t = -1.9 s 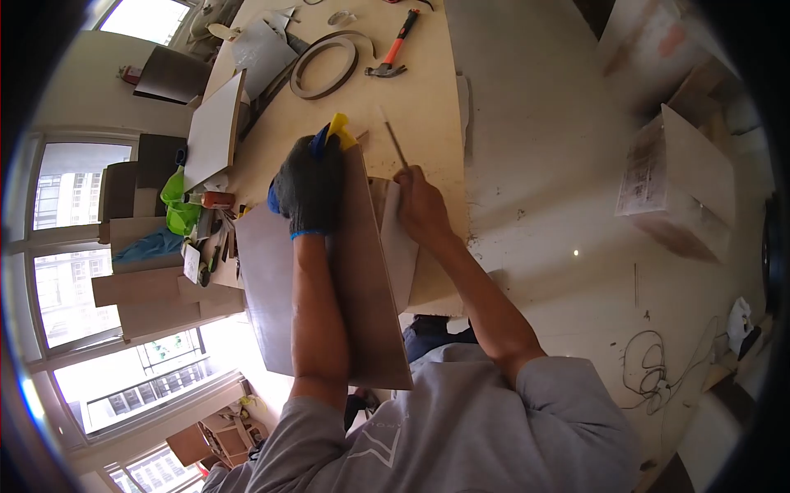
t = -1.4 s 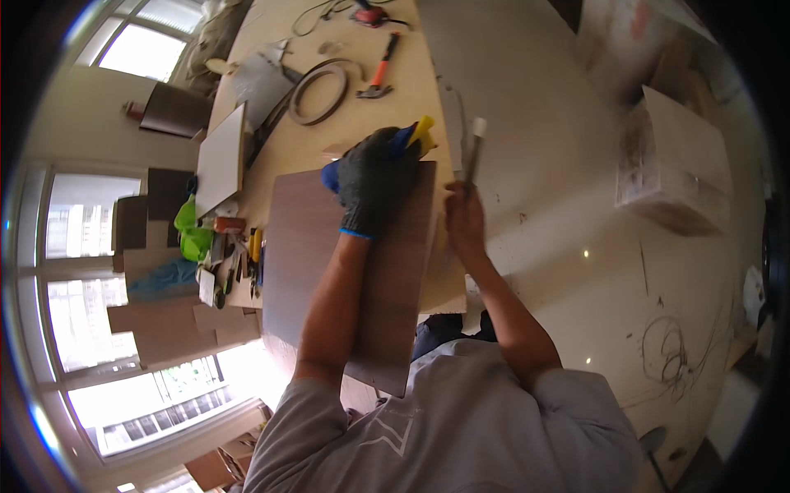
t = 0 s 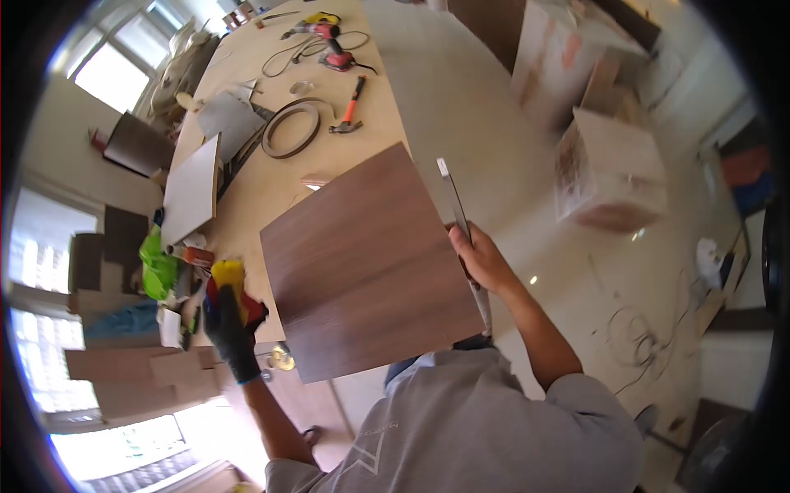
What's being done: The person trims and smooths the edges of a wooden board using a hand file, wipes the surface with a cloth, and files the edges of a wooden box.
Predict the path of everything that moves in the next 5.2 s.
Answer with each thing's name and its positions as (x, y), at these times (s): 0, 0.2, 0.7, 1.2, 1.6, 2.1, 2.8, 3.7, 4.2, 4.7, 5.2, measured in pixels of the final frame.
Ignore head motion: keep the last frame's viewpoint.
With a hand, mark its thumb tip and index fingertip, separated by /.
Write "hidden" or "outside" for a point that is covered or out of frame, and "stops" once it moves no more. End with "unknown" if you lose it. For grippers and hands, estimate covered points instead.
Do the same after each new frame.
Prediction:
brown wood-grain board: (364, 265) (390, 257) (380, 250) (392, 243) (392, 242) (398, 234) (402, 229) (401, 232) (400, 225) (395, 231) (406, 219)
flat metal hand file: (464, 234) (494, 201) (462, 283) (417, 215) (414, 207) (428, 226) (416, 203) (397, 171) (406, 185) (400, 160) (402, 167)
red, blue and yellow cloth: (232, 291) (352, 195) (364, 151) (368, 148) (363, 151) (365, 153) (366, 153) (359, 156) (355, 155) (349, 156) (360, 152)
left hand: (232, 286)/(226, 277) (347, 203)/(326, 190) (366, 134)/(344, 156) (370, 136)/(351, 155) (362, 139)/(346, 153) (362, 144)/(349, 151) (364, 138)/(349, 157) (356, 144)/(343, 156) (354, 142)/(344, 154) (348, 145)/(338, 160) (363, 143)/(346, 151)
right hand: (454, 228)/(450, 232) (489, 204)/(479, 188) (464, 296)/(464, 267) (441, 243)/(430, 217) (433, 231)/(421, 205) (435, 236)/(422, 209) (426, 215)/(414, 186) (409, 194)/(402, 166) (404, 199)/(401, 168) (405, 182)/(402, 154) (407, 185)/(404, 156)

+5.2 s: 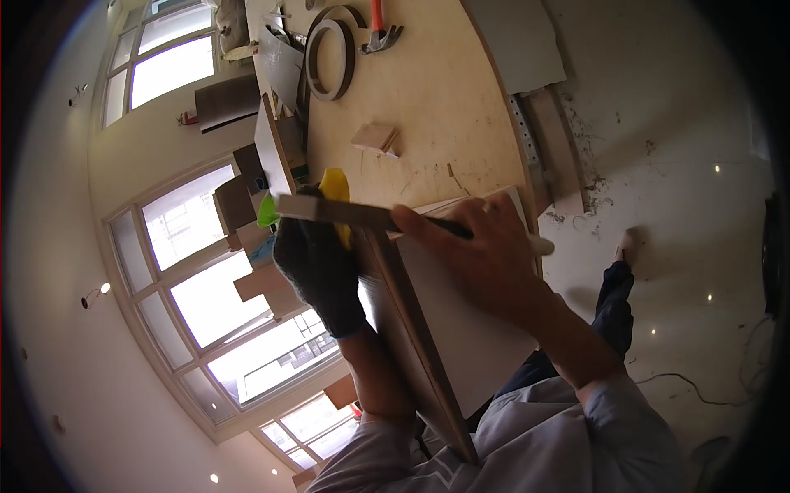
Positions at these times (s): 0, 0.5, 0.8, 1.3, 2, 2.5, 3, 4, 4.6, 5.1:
brown wood-grain board: (407, 339) (403, 338) (405, 336) (377, 341) (397, 338) (407, 342) (407, 342) (409, 342) (409, 341) (411, 349)
flat metal hand file: (407, 222) (400, 205) (510, 184) (596, 261) (442, 304) (458, 318) (446, 275) (410, 223) (419, 233) (412, 226)
red, blue and yellow cloth: (334, 194) (340, 203) (329, 198) (303, 179) (316, 187) (325, 191) (332, 194) stops
left hand: (315, 198)/(316, 193) (309, 195)/(318, 196) (311, 194)/(316, 199) (305, 194)/(297, 192) (305, 197)/(308, 203) (305, 196)/(313, 202) stops
right hand: (433, 243)/(395, 209) (436, 235)/(390, 199) (508, 209)/(504, 154) (588, 270)/(596, 230) (475, 323)/(437, 321) (480, 310)/(438, 306) (465, 268)/(425, 261) (441, 229)/(391, 208) (443, 233)/(393, 213) (440, 240)/(400, 219)

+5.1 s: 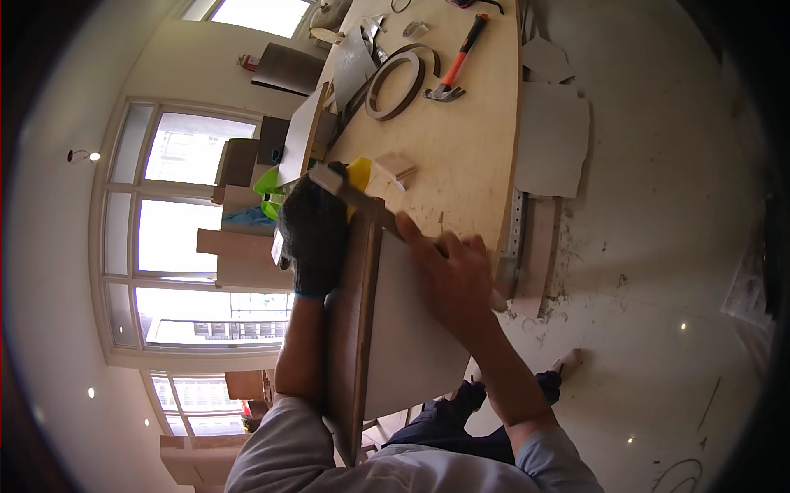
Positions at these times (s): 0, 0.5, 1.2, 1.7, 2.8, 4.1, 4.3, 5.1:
flat metal hand file: (402, 229) (402, 232) (412, 324) (402, 306) (392, 268) (403, 281) (408, 355) (400, 275)
right hand: (417, 253)/(399, 217) (414, 247)/(400, 205) (428, 336)/(408, 308) (416, 311)/(393, 277) (416, 296)/(393, 263) (416, 328)/(397, 295) (417, 361)/(401, 338) (416, 310)/(399, 271)

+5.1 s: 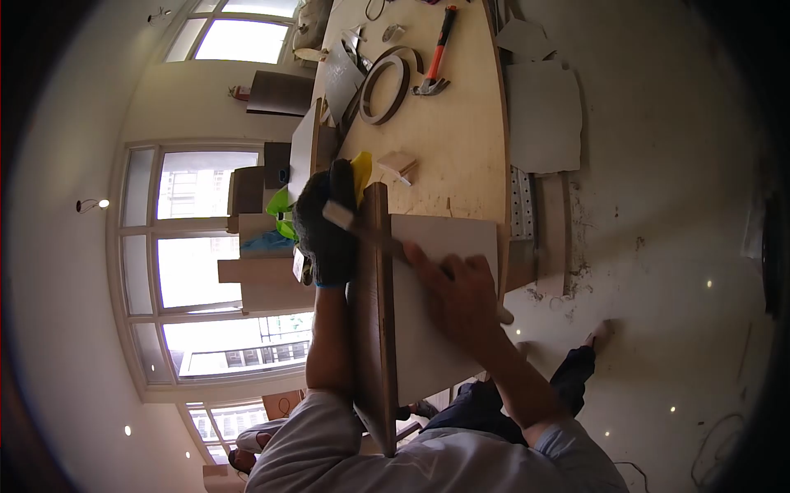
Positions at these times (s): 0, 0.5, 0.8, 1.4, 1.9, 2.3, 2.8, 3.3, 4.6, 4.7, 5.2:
flat metal hand file: (413, 256) (414, 243) (413, 224) (412, 220) (406, 394) (411, 409) (405, 401) (416, 428) (408, 318) (414, 360) (418, 375)
red, blue and yellow cloth: (360, 173) (361, 168) (362, 165) (362, 164) (360, 171) (360, 155) hidden hidden (366, 166) stops
left hand: (346, 168)/(346, 185) (342, 166)/(344, 185) (344, 167)/(343, 181) (340, 165)/(344, 184) (345, 165)/(339, 179) (349, 164)/(340, 168) (351, 166)/(340, 168) (352, 165)/(340, 168) (346, 175)/(343, 173) (353, 173)/(346, 172) (347, 164)/(343, 179)
right hand: (435, 290)/(411, 251) (425, 255)/(407, 209) (424, 249)/(409, 199) (421, 248)/(410, 207) (423, 398)/(406, 381) (422, 415)/(405, 404) (419, 420)/(406, 406) (428, 427)/(415, 415) (430, 358)/(408, 325) (431, 379)/(410, 351) (432, 376)/(414, 350)

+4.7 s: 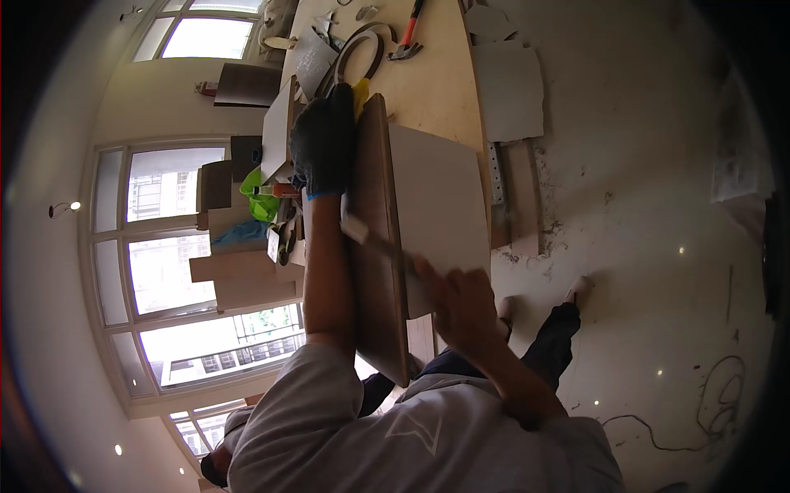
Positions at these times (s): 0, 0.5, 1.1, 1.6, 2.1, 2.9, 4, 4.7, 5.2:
brown wood-grain board: (377, 240) (376, 237) (376, 250) (378, 246) (376, 248) (376, 251) (382, 258) (365, 252) (378, 246)
flat metal hand file: (420, 267) (424, 281) (432, 227) (427, 197) (407, 146) (408, 146) (405, 236) (415, 385) (419, 372)
red, blue and yellow cloth: (360, 96) (358, 100) (371, 109) (369, 113) (371, 105) (371, 105) (370, 101) (364, 89) (366, 93)
left hand: (349, 101)/(341, 103) (344, 93)/(336, 113) (358, 99)/(344, 116) (352, 108)/(347, 121) (354, 103)/(347, 119) (353, 103)/(347, 121) (352, 104)/(344, 117) (355, 99)/(344, 100) (346, 100)/(340, 97)
right hand: (438, 292)/(416, 253) (438, 289)/(420, 252) (446, 251)/(431, 208) (433, 215)/(422, 170) (415, 173)/(405, 127) (410, 162)/(403, 119) (428, 259)/(406, 226) (422, 378)/(414, 366) (433, 373)/(423, 357)

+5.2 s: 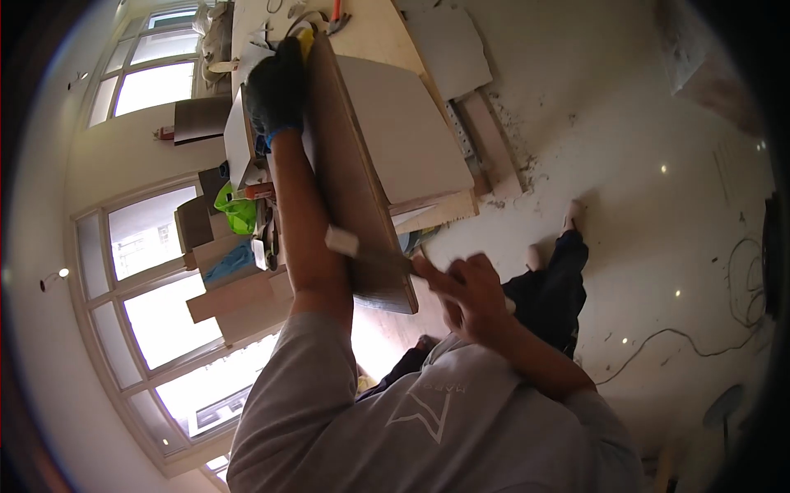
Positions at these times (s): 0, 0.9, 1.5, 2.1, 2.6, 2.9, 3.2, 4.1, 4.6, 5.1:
brown wood-grain board: (349, 185) (287, 225) (250, 257) (306, 201) (305, 202) (301, 208) (293, 228) (285, 225) (298, 217) (207, 204)
flat metal hand file: (417, 269) (308, 172) (233, 238) (285, 203) (273, 199) (270, 197) (274, 213) (300, 218) (257, 253) hidden
red, blue and yellow cloth: (304, 44) (280, 259) (287, 325) (349, 268) (273, 124) (339, 98) (262, 121) (292, 245) (316, 4) (396, 2)
left hand: (287, 52)/(282, 55) (310, 279)/(287, 258) (244, 256)/(234, 224) (299, 192)/(290, 185) (298, 206)/(292, 193) (299, 201)/(293, 191) (302, 219)/(293, 202) (313, 220)/(306, 209) (336, 304)/(304, 273) (228, 284)/(199, 271)
right hand: (439, 284)/(418, 253) (292, 184)/(272, 168) (323, 343)/(259, 323) (342, 243)/(333, 232) (258, 95)/(238, 73) (301, 59)/(309, 55) (240, 104)/(226, 102) (300, 271)/(293, 263) outside outside

